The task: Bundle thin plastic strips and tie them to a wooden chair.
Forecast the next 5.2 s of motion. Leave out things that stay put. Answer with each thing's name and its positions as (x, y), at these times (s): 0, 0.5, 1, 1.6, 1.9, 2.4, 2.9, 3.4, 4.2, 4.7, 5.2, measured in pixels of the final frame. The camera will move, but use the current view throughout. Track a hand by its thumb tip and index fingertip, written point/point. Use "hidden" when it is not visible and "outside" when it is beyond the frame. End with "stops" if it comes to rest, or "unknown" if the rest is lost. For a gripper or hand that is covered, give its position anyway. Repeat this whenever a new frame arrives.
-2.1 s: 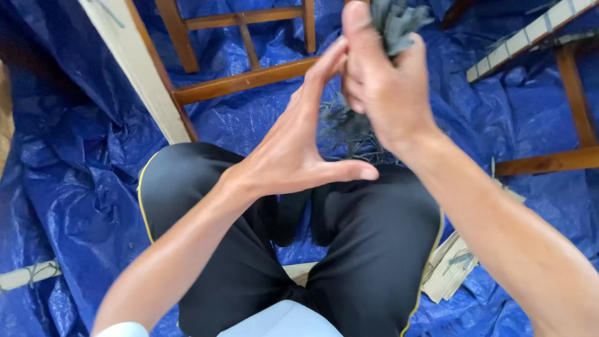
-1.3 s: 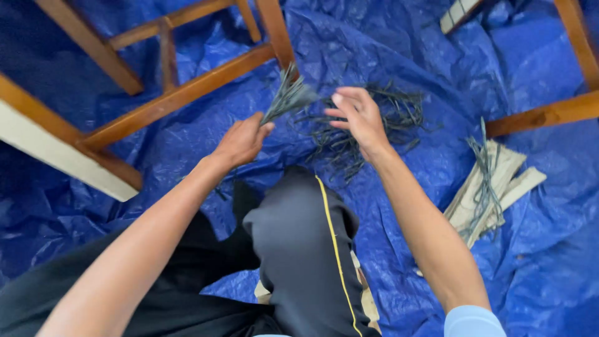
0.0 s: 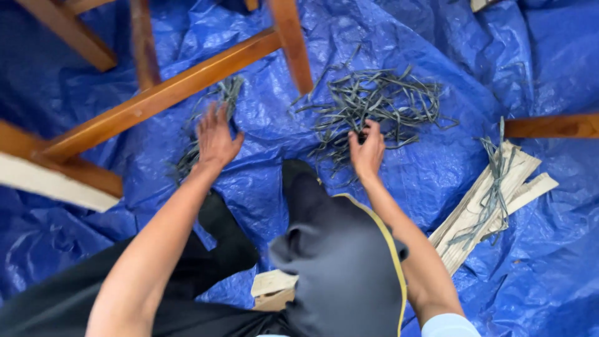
thick bundle of grey plastic strips: (208, 126) (193, 162) stops
thin bundle of grey plastic strips: hidden (359, 104) (229, 145) (198, 152) (236, 169) (159, 142) (171, 147) (161, 163) (211, 170) (399, 128) (413, 123)
left hand: (239, 133)/(215, 100) (198, 171)/(198, 140) (239, 121)/(280, 123) (211, 152)/(237, 162) (243, 189)/(254, 199) (173, 151)/(213, 130) (184, 158)/(222, 126) (180, 171)/(215, 171) (228, 192)/(260, 211) (312, 168)/(307, 162) (313, 156)/(313, 148)
right hand: (351, 133)/(368, 119) (377, 111)/(372, 114) (253, 182)/(261, 182) (266, 116)/(253, 113) (247, 98)/(224, 107) (217, 147)/(200, 131) (210, 168)/(191, 148) (215, 150)/(207, 132) (200, 184)/(200, 185) (407, 139)/(394, 161) (418, 147)/(417, 151)

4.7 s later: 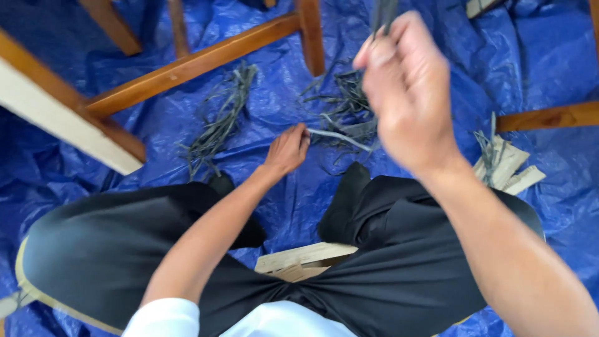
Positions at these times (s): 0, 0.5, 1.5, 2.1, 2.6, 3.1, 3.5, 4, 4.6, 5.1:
thin bundle of grey plastic strips: (379, 37) (387, 24) (330, 49) (306, 52) (335, 42) (352, 36) (360, 46) (342, 50) (315, 61) (314, 72)
left hand: (311, 139)/(307, 135) (312, 136)/(312, 128) (259, 98)/(252, 62) (242, 68)/(249, 56) (226, 65)/(245, 54) (273, 145)/(289, 147) (283, 154)/(283, 153) (279, 156)/(276, 151) (264, 119)/(269, 91) (292, 122)/(309, 103)
right hand: (384, 44)/(377, 69) (390, 37)/(392, 52) (319, 53)/(329, 85) (303, 64)/(294, 73) (331, 14)/(324, 47) (351, 2)/(341, 38) (335, 17)/(341, 33) (318, 32)/(329, 58) (298, 54)/(297, 77) (300, 59)/(280, 74)

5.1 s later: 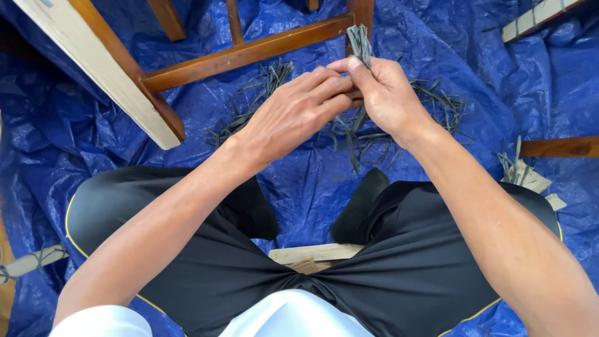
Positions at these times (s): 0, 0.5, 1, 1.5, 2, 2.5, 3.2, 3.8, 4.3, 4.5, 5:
thin bundle of grey plastic strips: (361, 70) (368, 73) (351, 82) (376, 64) (390, 74) (357, 95) (399, 69) (380, 82) (395, 78) (414, 72) (425, 76)
left hand: (334, 113)/(353, 97) (340, 121)/(351, 108) (326, 144)/(336, 137) (361, 145)/(358, 147) (316, 117)/(315, 111) (313, 111)/(314, 108) (320, 125)/(321, 124) (333, 135)/(329, 134) (335, 144)/(330, 144) (328, 145)/(332, 134) (294, 128)/(299, 119)
right hand: (350, 57)/(328, 70) (362, 45)/(347, 70) (355, 76)/(361, 80) (370, 63)/(370, 69) (370, 56)/(379, 77) (331, 101)/(324, 101) (384, 41)/(357, 65) (376, 53)/(347, 71) (396, 36)/(370, 55) (420, 27)/(401, 53) (428, 33)/(414, 75)

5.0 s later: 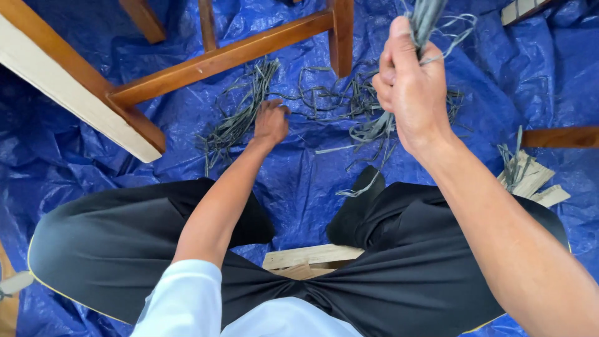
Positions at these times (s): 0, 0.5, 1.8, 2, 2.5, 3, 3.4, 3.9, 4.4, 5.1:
thick bundle of grey plastic strips: (241, 114) (241, 114) (241, 114) (241, 114) (241, 114) (245, 107) (245, 102) (262, 115) (291, 137) (296, 128)
thin bundle of grey plastic strips: (407, 70) (367, 68) (337, 101) (324, 121) (263, 111) hidden hidden hidden hidden hidden
left hand: (283, 121)/(288, 112) (287, 119)/(292, 114) (335, 147)/(336, 157) (314, 148)/(306, 147) (265, 116)/(265, 117) (256, 110)/(248, 107) (264, 111)/(217, 77) (266, 122)/(259, 116) (301, 147)/(291, 140) (332, 121)/(325, 110)
right hand: (408, 21)/(396, 68) (347, 51)/(342, 80) (307, 50)/(328, 87) (299, 52)/(322, 85) (291, 66)/(295, 66) (302, 65)/(304, 55) (305, 61)/(306, 54) (314, 63)/(314, 55) (310, 103)/(311, 100) (380, 57)/(386, 64)

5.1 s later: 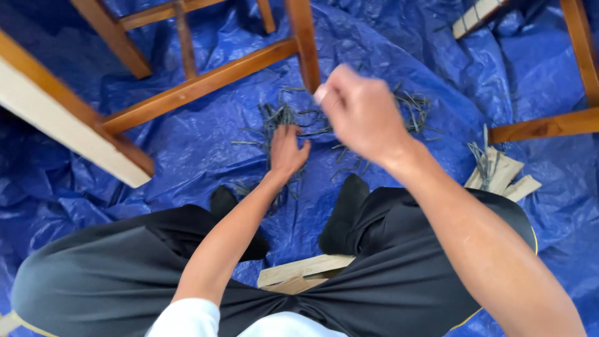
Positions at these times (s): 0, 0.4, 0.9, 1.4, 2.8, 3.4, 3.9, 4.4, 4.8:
thick bundle of grey plastic strips: (276, 150) (209, 197) stops
tangled bunch of grey plastic strips: (398, 112) (398, 112) (379, 102) (356, 95) (194, 77) (86, 60) (69, 63) (93, 63) (112, 70)
left hand: (307, 141)/(298, 131) (363, 137)/(364, 128) (396, 139)/(394, 136) (346, 108)/(350, 102) (184, 78)/(182, 69) (61, 49)/(59, 41) (47, 52)/(47, 40) (75, 53)/(75, 42) (95, 58)/(100, 54)
right hand: (325, 83)/(333, 89) (315, 126)/(325, 121) (335, 111)/(340, 110) (331, 113)/(332, 110) (276, 90)/(282, 96) (282, 64)/(276, 67) (308, 26)/(300, 21) outside outside

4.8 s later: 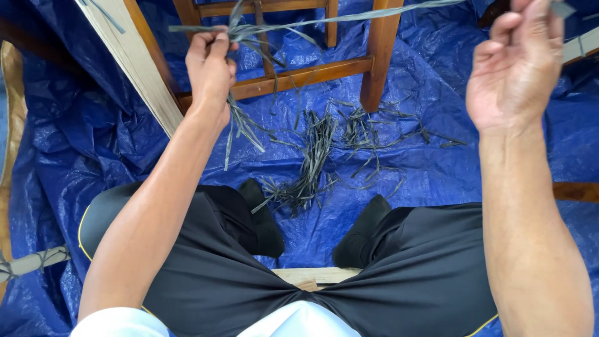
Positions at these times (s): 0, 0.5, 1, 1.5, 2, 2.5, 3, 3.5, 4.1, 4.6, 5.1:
tangled bunch of grey plastic strips: (229, 47) (231, 32) (281, 49) (322, 113) (318, 130) (296, 123) (226, 71) (205, 46) (302, 95) (333, 120) (336, 124)
left hand: (223, 34)/(227, 32) (225, 24)/(227, 20) (269, 52)/(273, 43) (317, 111)/(323, 84) (305, 132)/(312, 121) (291, 127)/(295, 124) (232, 70)/(232, 76) (207, 43)/(217, 47) (297, 100)/(306, 97) (329, 120)/(336, 124) (335, 133)/(335, 146)
right hand: (540, 10)/(534, 14) (435, 39)/(422, 46) (338, 104)/(307, 119) (405, 64)/(368, 54) (423, 49)/(391, 40) (431, 42)/(420, 58) (514, 35)/(486, 48) (508, 35)/(474, 83) (357, 82)/(331, 85) (336, 104)/(325, 109) (339, 105)/(326, 111)

